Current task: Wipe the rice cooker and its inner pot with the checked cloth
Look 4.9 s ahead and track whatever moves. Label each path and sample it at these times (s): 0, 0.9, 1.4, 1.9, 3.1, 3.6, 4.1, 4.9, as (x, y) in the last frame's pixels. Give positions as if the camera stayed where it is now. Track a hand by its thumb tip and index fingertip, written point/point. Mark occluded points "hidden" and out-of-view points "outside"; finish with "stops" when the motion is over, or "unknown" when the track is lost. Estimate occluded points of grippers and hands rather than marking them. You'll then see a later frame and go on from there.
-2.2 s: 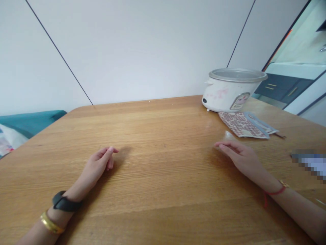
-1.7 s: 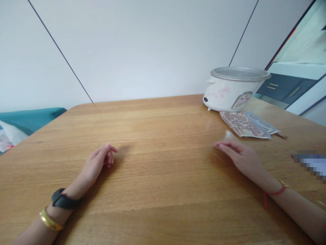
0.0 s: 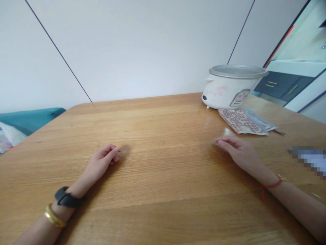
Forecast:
white rice cooker: (232, 91) (232, 91) (224, 92) (223, 94) (110, 105) (91, 110) stops
metal inner pot: (238, 72) (238, 72) (231, 70) (228, 72) (105, 86) (83, 91) (81, 89) (81, 89)
checked cloth: (246, 122) (246, 122) (246, 122) (246, 122) (246, 122) (246, 122) (250, 127) (80, 147)
left hand: (121, 149)/(119, 154) (120, 148)/(116, 154) (121, 147)/(117, 154) (139, 134)/(137, 139) (67, 80)/(94, 90) (41, 87)/(61, 93) (130, 169)/(121, 140) (109, 144)/(97, 147)
right hand: (218, 142)/(215, 143) (218, 141)/(214, 142) (222, 86)/(232, 76) (216, 80)/(223, 85) (132, 87)/(130, 90) unknown

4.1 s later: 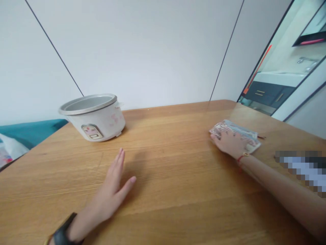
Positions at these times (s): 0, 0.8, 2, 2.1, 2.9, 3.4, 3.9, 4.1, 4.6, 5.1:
checked cloth: (237, 136) (88, 158) stops
left hand: (133, 177)/(125, 150) (113, 154)/(101, 157) (135, 155)/(133, 161) (135, 156)/(133, 161) (136, 157)/(134, 163) stops
right hand: (206, 138)/(211, 138) (191, 152)/(189, 149) (197, 146)/(197, 151) (196, 147)/(197, 151) (197, 147)/(197, 151) (196, 147)/(196, 151) (194, 148)/(195, 153) (194, 148)/(195, 153) (193, 149)/(194, 154) (195, 148)/(193, 146)

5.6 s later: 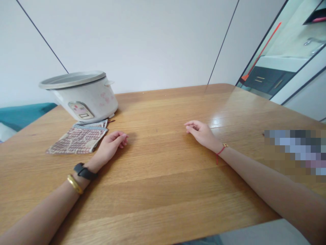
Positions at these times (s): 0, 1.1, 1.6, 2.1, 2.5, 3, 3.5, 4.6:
left hand: (128, 135)/(127, 140) (129, 136)/(127, 140) (129, 136)/(127, 141) (128, 135)/(126, 133) (129, 138)/(127, 139) stops

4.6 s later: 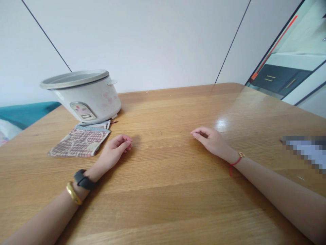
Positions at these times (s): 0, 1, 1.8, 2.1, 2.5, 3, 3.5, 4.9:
left hand: (132, 141)/(131, 144) (136, 149)/(137, 150) (137, 155)/(145, 148) (141, 153)/(146, 149) (129, 142)/(129, 136) (121, 131)/(128, 135) (124, 134)/(128, 136) (115, 131)/(128, 132)
right hand: (193, 134)/(191, 136) (194, 134)/(192, 136) (193, 135)/(192, 137) (193, 135)/(192, 137) (193, 135)/(192, 137) (198, 128)/(193, 130) (208, 118)/(196, 123) (201, 125)/(198, 126)

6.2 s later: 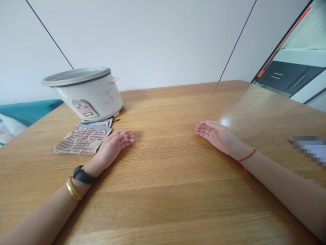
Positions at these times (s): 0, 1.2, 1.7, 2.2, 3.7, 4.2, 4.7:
white rice cooker: (87, 98) (87, 98) (94, 102) (153, 87) (176, 77) stops
metal inner pot: (77, 77) (77, 77) (84, 79) (151, 61) (168, 62) (170, 55) (173, 48)
checked cloth: (83, 138) (83, 138) (83, 138) (83, 138) (195, 141) (190, 141) (189, 141)
left hand: (126, 134)/(130, 133) (36, 72)/(25, 72) (12, 57)/(47, 71) (100, 57)/(109, 73) (164, 111)/(156, 106) unknown
right hand: (204, 124)/(202, 124) (155, 108)/(158, 106) unknown

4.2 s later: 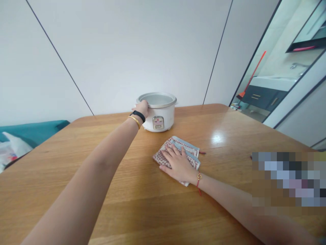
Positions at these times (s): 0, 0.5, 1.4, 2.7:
metal inner pot: (157, 96) (159, 91) (140, 151) (148, 149)
checked cloth: (178, 158) (178, 158) (186, 150) (153, 169)
right hand: (159, 167)/(161, 151) (160, 167)/(162, 151) (186, 145)/(183, 131) (149, 187)/(151, 166)

